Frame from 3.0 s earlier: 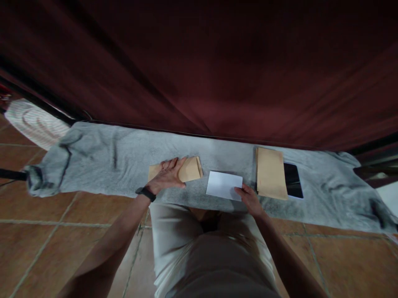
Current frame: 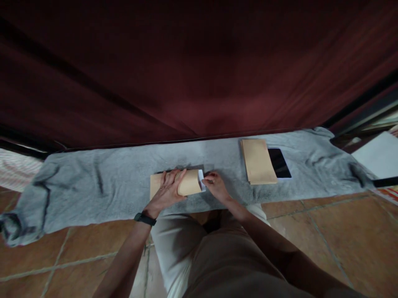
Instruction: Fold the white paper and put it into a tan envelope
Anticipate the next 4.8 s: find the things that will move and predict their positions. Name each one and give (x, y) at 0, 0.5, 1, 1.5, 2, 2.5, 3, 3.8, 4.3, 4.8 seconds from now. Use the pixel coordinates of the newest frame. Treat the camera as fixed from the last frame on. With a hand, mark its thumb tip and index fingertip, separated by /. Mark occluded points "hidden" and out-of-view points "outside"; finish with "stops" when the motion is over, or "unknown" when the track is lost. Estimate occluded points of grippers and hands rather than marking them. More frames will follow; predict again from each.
tan envelope: (177, 184) (180, 183) (180, 183) (180, 183) (181, 180) (190, 164) (194, 166) (199, 173) stops
left hand: (184, 196)/(185, 170) (187, 195)/(188, 170) (187, 195)/(188, 170) (187, 195)/(189, 170) (188, 192)/(188, 170) (192, 187)/(188, 180) (203, 192)/(201, 188) (198, 195)/(192, 183) (197, 197)/(195, 185) (200, 200)/(201, 192)
right hand: (203, 181)/(201, 183) (202, 181)/(199, 183) (204, 181)/(202, 183) (205, 182)/(204, 182) (205, 181)/(204, 181) (208, 182)/(210, 181) (207, 189)/(208, 188) (215, 190)/(213, 181) (209, 195)/(203, 189) (208, 196)/(203, 191)

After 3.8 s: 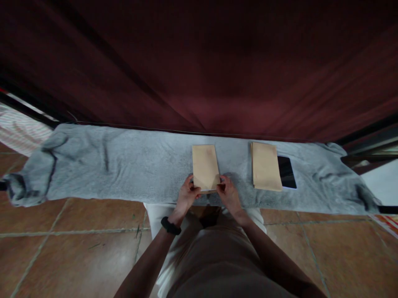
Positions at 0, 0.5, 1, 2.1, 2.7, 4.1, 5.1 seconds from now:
left hand: (202, 189)/(197, 176) (200, 190)/(200, 179) (203, 193)/(204, 186) (205, 198)/(209, 189) (202, 191)/(206, 188) (207, 205)/(210, 189) (211, 202)/(210, 187)
right hand: (219, 187)/(218, 178) (212, 190)/(207, 184) (211, 192)/(207, 186) (201, 172)/(196, 165) (213, 190)/(209, 189) (204, 201)/(201, 187) (211, 202)/(210, 186)

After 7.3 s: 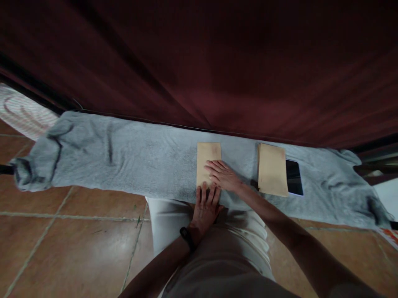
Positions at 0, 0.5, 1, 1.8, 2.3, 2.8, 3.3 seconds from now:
tan envelope: (209, 166) (209, 166) (209, 166) (210, 166) (210, 163) (221, 158) (213, 166)
left hand: (223, 206)/(220, 189) (217, 205)/(214, 188) (210, 205)/(213, 188) (204, 193)/(203, 186) (207, 183)/(200, 173) (214, 182)/(207, 174) (207, 187)/(203, 176)
right hand: (210, 178)/(205, 169) (211, 201)/(206, 186) (214, 205)/(213, 189) (216, 202)/(215, 188) (215, 196)/(213, 184) (219, 182)/(215, 184) (218, 194)/(212, 196)

